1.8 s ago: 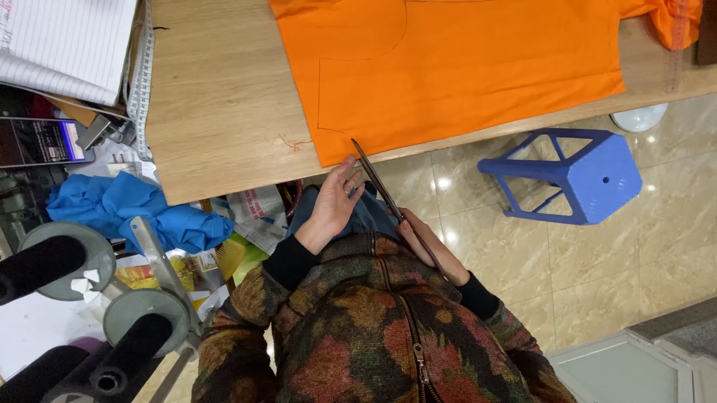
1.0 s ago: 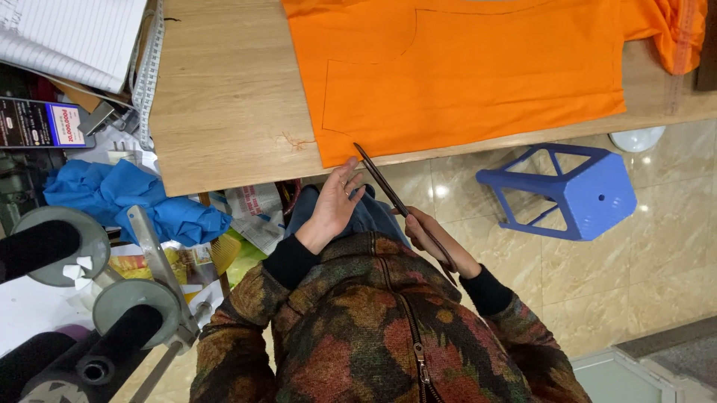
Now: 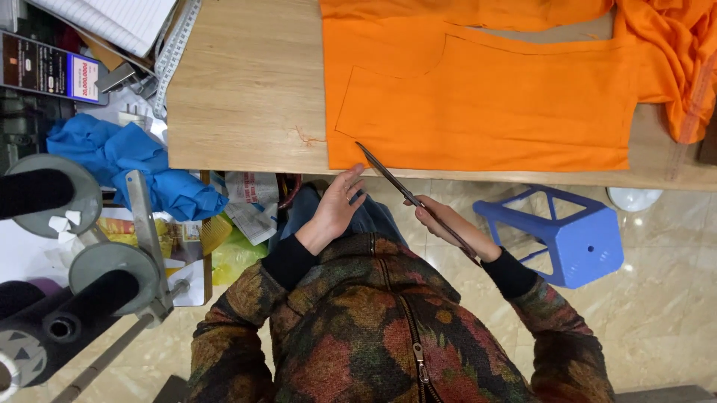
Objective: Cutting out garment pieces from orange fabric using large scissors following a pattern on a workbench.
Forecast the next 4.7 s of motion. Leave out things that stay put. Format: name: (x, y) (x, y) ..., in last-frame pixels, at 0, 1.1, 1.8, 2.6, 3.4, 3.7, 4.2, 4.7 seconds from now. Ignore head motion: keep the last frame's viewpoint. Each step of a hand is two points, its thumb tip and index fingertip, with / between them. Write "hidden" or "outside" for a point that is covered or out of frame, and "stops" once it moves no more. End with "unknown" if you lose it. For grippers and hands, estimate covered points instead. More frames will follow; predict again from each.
large tailor's scissors: (414, 200) (416, 174) (411, 167) (401, 162) (413, 201) (399, 214) (348, 194) (318, 180)
small orange fabric scrap: hidden hidden hidden (345, 152) (275, 142) (242, 100) stops
left hand: (353, 171)/(360, 163) (353, 172)/(361, 163) (352, 173)/(361, 164) (353, 173)/(361, 164) (286, 152)/(280, 134) (297, 115)/(292, 98) (309, 119)/(309, 112) (313, 117)/(315, 120)
right hand: (417, 206)/(405, 207) (413, 187)/(411, 175) (408, 178)/(406, 171) (393, 173)/(397, 169) (418, 192)/(415, 216) (420, 205)/(387, 222) (361, 195)/(333, 199) (323, 185)/(304, 183)

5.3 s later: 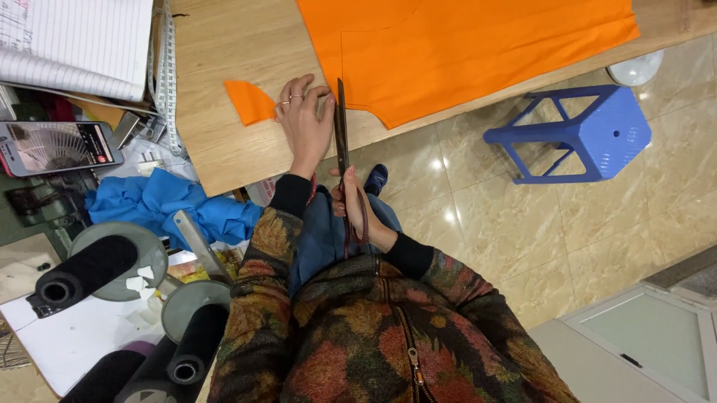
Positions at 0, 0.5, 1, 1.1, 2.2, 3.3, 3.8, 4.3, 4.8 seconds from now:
large tailor's scissors: (344, 162) (342, 163) (340, 150) (340, 148) (339, 124) (337, 107) (336, 106) (343, 115) (437, 77)
left hand: (330, 95)/(329, 93) (335, 98)/(330, 100) (329, 100)/(325, 103) (328, 100)/(324, 103) (327, 100)/(324, 104) (325, 98)/(322, 103) (324, 97)/(322, 102) (323, 94)/(320, 99) (324, 89)/(311, 79)
right hand: (350, 168)/(327, 175) (347, 168)/(327, 178) (344, 154)/(325, 164) (343, 153)/(325, 161) (341, 128)/(327, 139) (338, 106)/(324, 124) (336, 103)/(322, 127) (353, 104)/(327, 129) (458, 64)/(423, 91)

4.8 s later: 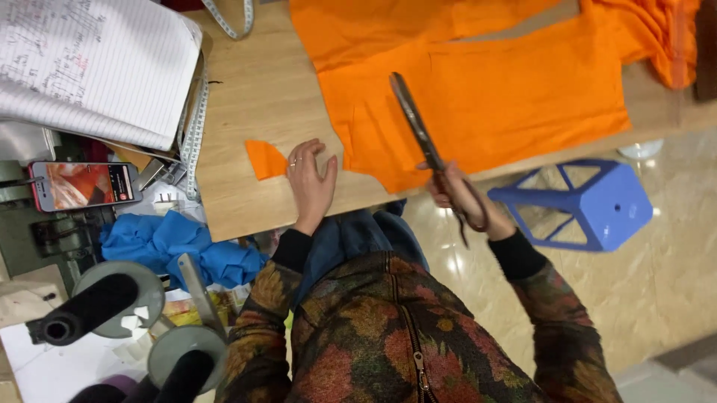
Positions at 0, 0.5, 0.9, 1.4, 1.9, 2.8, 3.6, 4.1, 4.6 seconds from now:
large tailor's scissors: (435, 160) (550, 64) outside outside outside outside outside stops
left hand: (332, 157)/(322, 148) (371, 141)/(357, 134) (515, 57)/(485, 37) (515, 45)/(474, 30) stops
right hand: (453, 154)/(421, 168) (554, 76)/(535, 68) outside outside outside outside outside outside outside

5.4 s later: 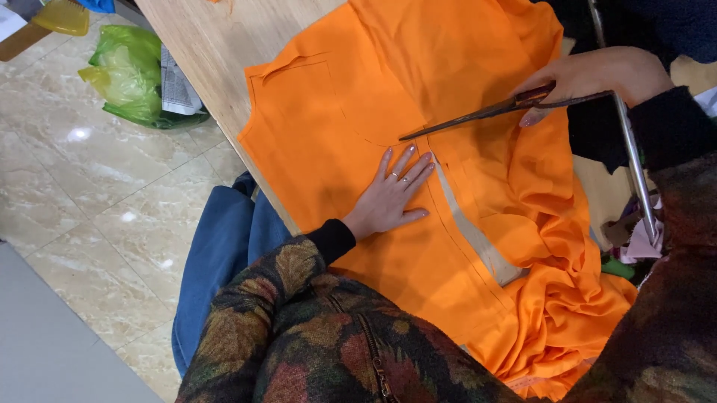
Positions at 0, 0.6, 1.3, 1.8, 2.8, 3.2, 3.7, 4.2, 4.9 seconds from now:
large tailor's scissors: (503, 107) (501, 112) (503, 116) (497, 125) (486, 133) (487, 132) (485, 139) (485, 143) (477, 155)
right hand: (525, 126)/(508, 106) (521, 131)/(511, 114) (524, 133)/(510, 118) (513, 141)/(498, 128) (501, 150)/(487, 133) (500, 149)/(487, 136) (496, 157)/(493, 152) (494, 160)/(492, 157) (474, 177)/(479, 154)

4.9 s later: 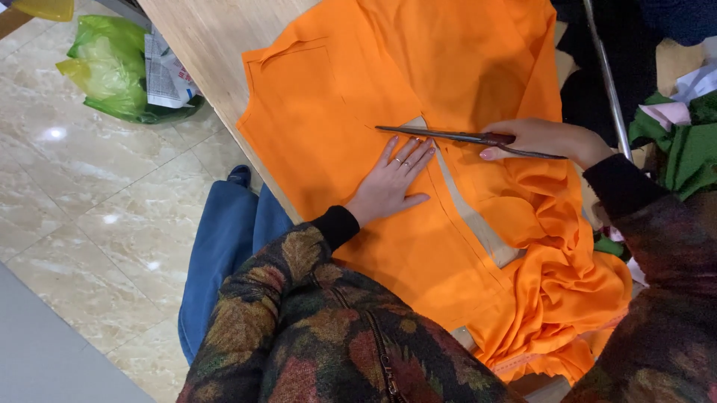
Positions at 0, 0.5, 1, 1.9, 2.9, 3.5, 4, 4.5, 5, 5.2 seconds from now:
large tailor's scissors: (473, 138) (467, 143) (463, 150) (452, 155) (430, 171) (418, 178) (403, 181) (392, 181) (387, 179) (385, 177)
left hand: (431, 198)/(434, 149) (430, 198)/(433, 150) (427, 198)/(431, 150) (427, 198)/(428, 152) (425, 200)/(427, 155) (422, 198)/(428, 152) (416, 191)/(428, 153) (391, 177)/(422, 145) (379, 219)/(393, 173) (379, 218)/(393, 173)
right hand: (472, 158)/(474, 138) (469, 161)/(469, 151) (463, 167)/(468, 162) (454, 173)/(464, 172) (427, 187)/(437, 190) (417, 189)/(424, 201) (393, 188)/(402, 200) (388, 191)/(400, 207) (379, 188)/(389, 202) (377, 191)/(387, 204)

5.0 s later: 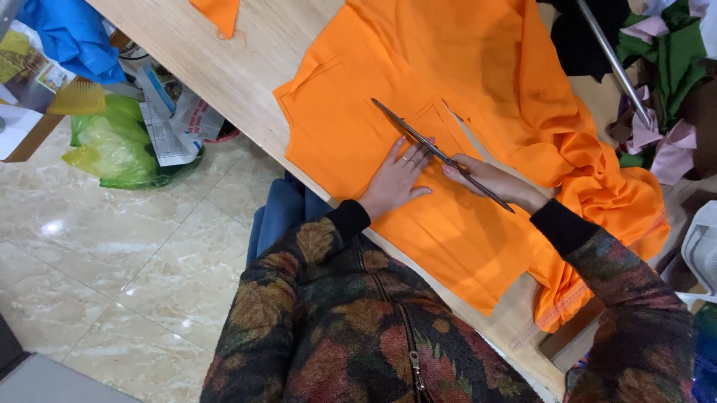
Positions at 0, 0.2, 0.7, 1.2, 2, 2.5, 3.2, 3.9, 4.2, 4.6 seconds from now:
large tailor's scissors: (440, 154) (436, 155) (430, 154) (423, 151) (413, 146) (408, 142) (397, 130) (391, 120) stops
left hand: (436, 195)/(434, 151) (435, 194)/(433, 151) (436, 194)/(432, 152) (435, 195)/(431, 151) (434, 194)/(429, 151) (435, 193)/(429, 156) (433, 196)/(426, 159) (431, 194)/(435, 170) (427, 190)/(435, 172) (433, 193)/(428, 166)
right hand: (440, 164)/(445, 175) (435, 168)/(441, 178) (430, 163)/(439, 177) (424, 160)/(432, 175) (412, 153)/(417, 170) (406, 142)/(411, 162) (394, 132)/(400, 154) (385, 123)/(391, 151) stops

